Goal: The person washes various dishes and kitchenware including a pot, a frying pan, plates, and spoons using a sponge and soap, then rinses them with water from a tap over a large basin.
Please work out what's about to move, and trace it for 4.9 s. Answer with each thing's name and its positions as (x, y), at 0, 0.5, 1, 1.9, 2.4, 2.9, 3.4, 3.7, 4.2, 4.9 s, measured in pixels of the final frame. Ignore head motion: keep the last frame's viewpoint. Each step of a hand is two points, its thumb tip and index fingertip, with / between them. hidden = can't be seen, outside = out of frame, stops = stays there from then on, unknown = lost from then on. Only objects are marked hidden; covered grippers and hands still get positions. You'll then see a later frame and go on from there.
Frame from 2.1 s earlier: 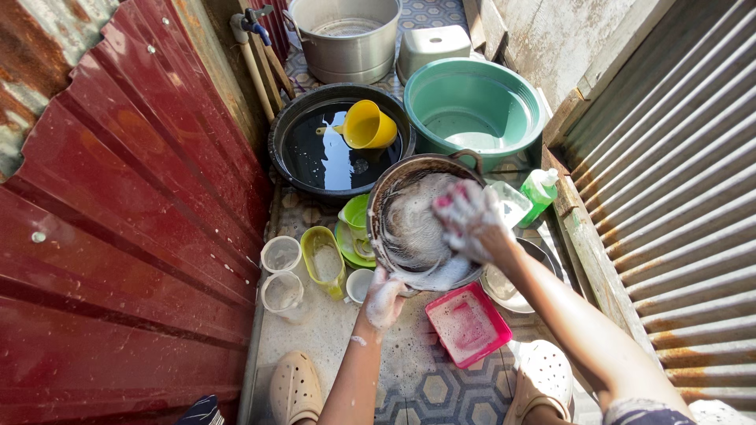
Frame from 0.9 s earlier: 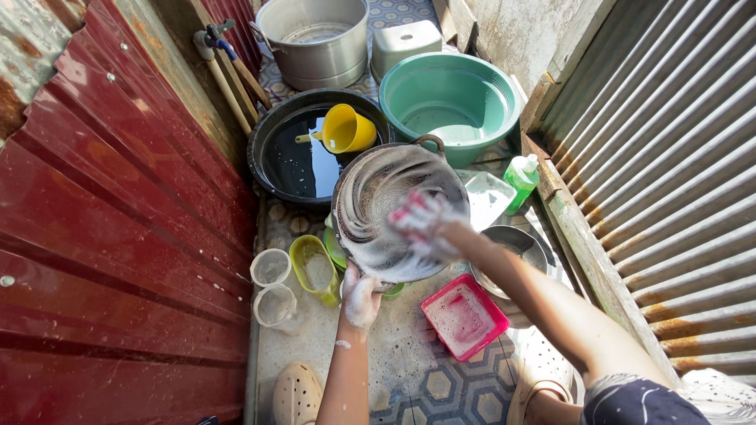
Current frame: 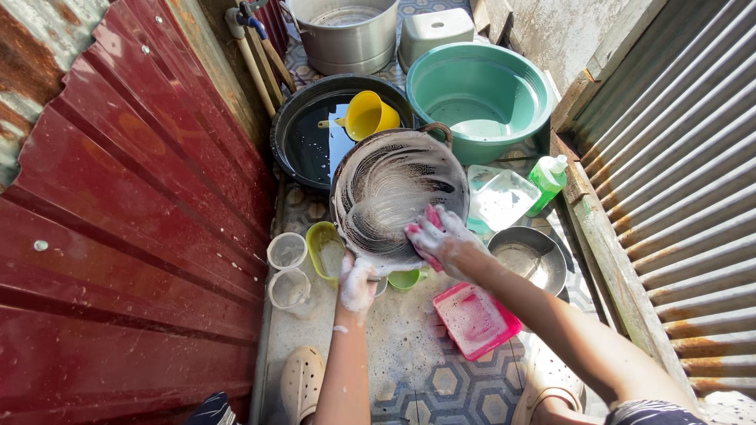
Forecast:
dark two-handled wok: (399, 198) (416, 203) (391, 232) (331, 219) (342, 220) (395, 233) (411, 226) (446, 235) (420, 230) (443, 236)
pink sponge: (426, 234) (396, 250) (379, 282) (467, 297) (454, 315) (450, 217) (411, 263) (408, 218) (395, 248) (430, 191)
left hand: (372, 265)/(366, 233) (390, 271)/(383, 233) (355, 261)/(367, 263) (309, 258)/(314, 246) (340, 272)/(333, 251) (378, 275)/(375, 268) (392, 277)/(384, 256) (403, 283)/(400, 259) (388, 280)/(383, 243) (401, 281)/(399, 248)
right hand: (422, 259)/(404, 224) (397, 269)/(386, 234) (390, 284)/(383, 280) (464, 299)/(465, 287) (451, 318)/(452, 307) (457, 212)/(450, 195) (413, 272)/(403, 232) (408, 242)/(392, 210) (392, 264)/(374, 238) (415, 210)/(417, 176)

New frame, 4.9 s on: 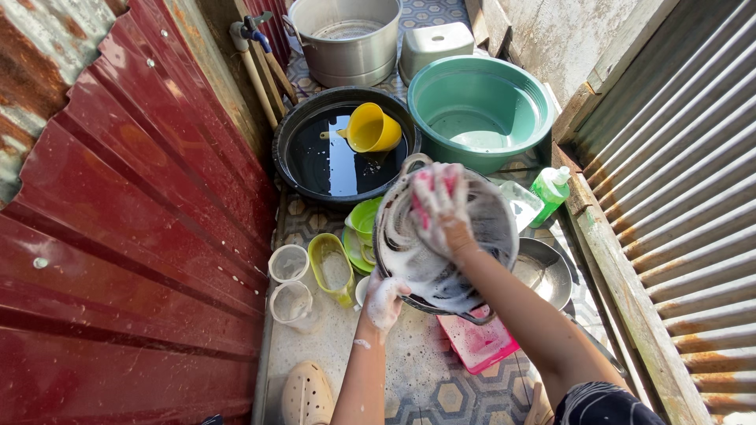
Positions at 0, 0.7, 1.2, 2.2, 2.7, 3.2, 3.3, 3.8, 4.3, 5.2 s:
dark two-handled wok: (445, 240) (451, 249) (414, 241) (401, 235) (428, 253) (418, 254) (419, 244) (417, 253) (430, 235) (426, 250)
pink sponge: (432, 195) (403, 224) (403, 269) (486, 191) (400, 264) (415, 213) (448, 184) (424, 213) (401, 221) (408, 201)
left hand: (403, 285)/(401, 252) (402, 281)/(402, 256) (361, 254)/(369, 243) (332, 253)/(348, 235) (384, 253)/(395, 253) (386, 254)/(392, 260) (377, 249)/(390, 263) (378, 249)/(389, 252) (383, 245)/(391, 235) (382, 239)/(393, 244)
right hand: (417, 214)/(420, 180) (400, 227)/(410, 190) (400, 294)/(378, 265) (451, 217)/(430, 185) (392, 248)/(399, 245) (414, 214)/(404, 192) (437, 186)/(432, 159) (419, 219)/(415, 192) (403, 225)/(401, 193) (388, 196)/(401, 191)

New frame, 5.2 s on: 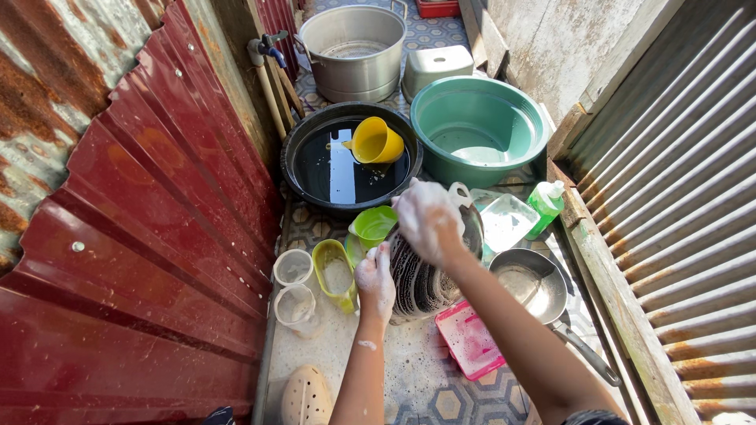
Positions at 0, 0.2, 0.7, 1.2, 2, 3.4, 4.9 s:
dark two-handled wok: (430, 256) (433, 254) (422, 249) (424, 247) (417, 243) (435, 263) (399, 230)
pink sponge: (413, 207) (404, 222) (423, 196) (454, 177) (442, 182) (433, 188) (460, 217)
left hand: (387, 244)/(398, 250) (380, 248)/(391, 250) (377, 246)/(388, 253) (374, 244)/(383, 262) (365, 243)/(379, 259) (401, 251)/(408, 259) (343, 259)/(360, 240)
right hand: (394, 201)/(408, 197) (394, 241)/(397, 245) (415, 211)/(411, 178) (447, 185)/(452, 159) (433, 187)/(431, 162) (418, 183)/(420, 186) (459, 209)/(452, 203)

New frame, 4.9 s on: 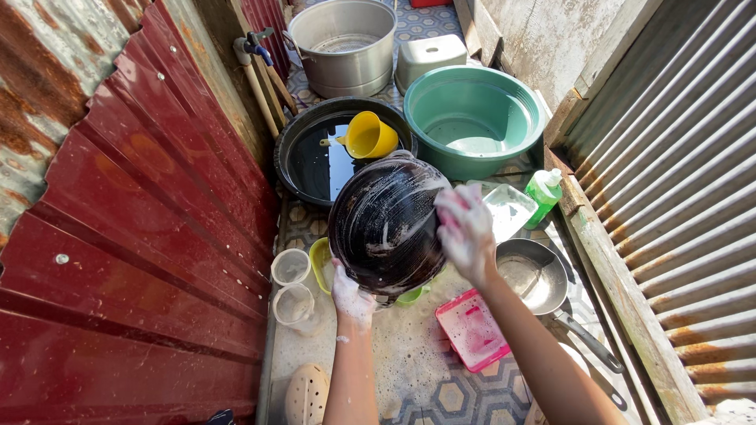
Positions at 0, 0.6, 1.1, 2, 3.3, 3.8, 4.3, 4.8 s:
dark two-handled wok: (391, 227) (394, 244) (413, 223) (429, 229) (482, 285) (532, 304) (536, 296) (533, 280)
pink sponge: (450, 210) (379, 295) (416, 277) (399, 263) (573, 265) (617, 226) (592, 218) (511, 256)
red frying pan with black handle: (528, 276) (528, 276) (528, 276) (528, 276) (573, 267) (600, 218) (580, 205) (531, 210)
left hand: (336, 258)/(353, 238) (322, 257)/(350, 242) (374, 269)/(379, 260) (374, 263)/(383, 250) (413, 279)/(422, 280) (473, 283)/(483, 292) (484, 288)/(494, 294) (458, 261)/(454, 269)
right hand: (449, 202)/(442, 196) (385, 295)/(371, 275) (415, 294)/(395, 256) (403, 275)/(397, 248) (569, 284)/(576, 273) (594, 242)/(589, 229) (569, 236)/(568, 226) (506, 259)/(505, 255)

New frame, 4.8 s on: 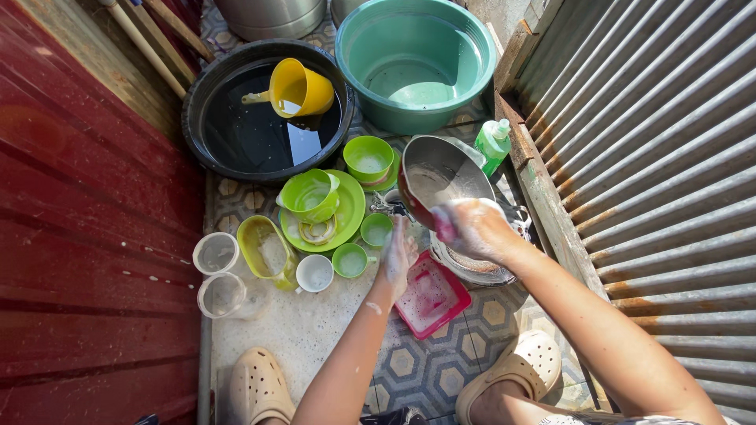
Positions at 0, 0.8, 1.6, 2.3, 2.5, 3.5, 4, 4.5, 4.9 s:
pink sponge: (444, 223) (421, 271) (400, 272) (314, 208) (293, 249) (304, 243) (323, 250) (298, 256) (316, 258)
red frying pan with black handle: (445, 184) (282, 234) (278, 239) (306, 229) (295, 232) (326, 229) (308, 236) (316, 243) (336, 241)
left hand: (398, 226)/(400, 232) (242, 242)/(256, 225) (242, 248)/(260, 232) (268, 239)/(292, 219) (261, 239)/(291, 218) (282, 232)/(292, 219) (269, 246)/(288, 230) (273, 241)/(298, 243) (293, 236)/(309, 226)
right hand: (439, 228)/(439, 222) (417, 282)/(426, 267) (405, 257)/(398, 260) (305, 256)/(303, 210) (303, 272)/(293, 235) (303, 240)/(308, 224) (307, 261)/(318, 255) (299, 270)/(302, 245) (317, 276)/(311, 260)

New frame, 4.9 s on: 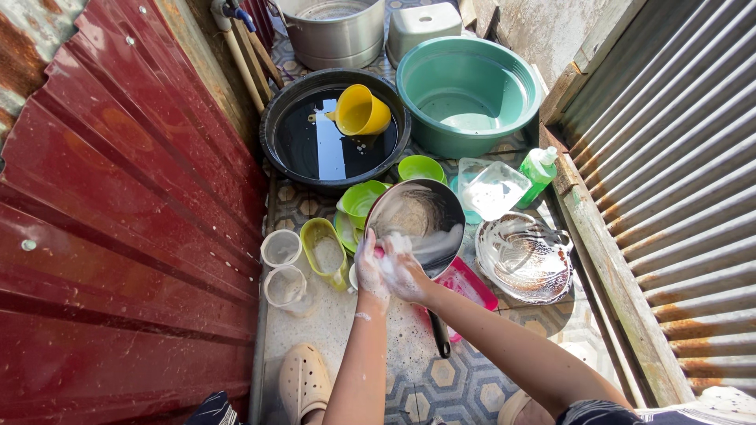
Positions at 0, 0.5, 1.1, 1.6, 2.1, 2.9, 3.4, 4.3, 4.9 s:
pink sponge: (383, 249) (434, 275) (408, 260) (407, 251) (396, 247) (423, 248) (446, 260) (426, 297) (404, 205)
red frying pan with black handle: (415, 230) (419, 227) (409, 232) (404, 230) (425, 228) (412, 235) (381, 230) (361, 225) (390, 228)
left hand: (365, 227)/(377, 220) (357, 223)/(389, 220) (362, 232)/(383, 227) (359, 229)/(377, 223) (377, 223)/(386, 216) (363, 231)/(380, 223) (336, 228)/(347, 219) (312, 230)/(327, 217) (345, 234)/(361, 221)
right hand: (383, 266)/(378, 251) (438, 275)/(416, 263) (418, 280)/(392, 254) (410, 271)/(388, 250) (403, 281)/(382, 245) (425, 269)/(404, 249) (451, 268)/(455, 261) (428, 309)/(424, 289) (397, 217)/(413, 203)

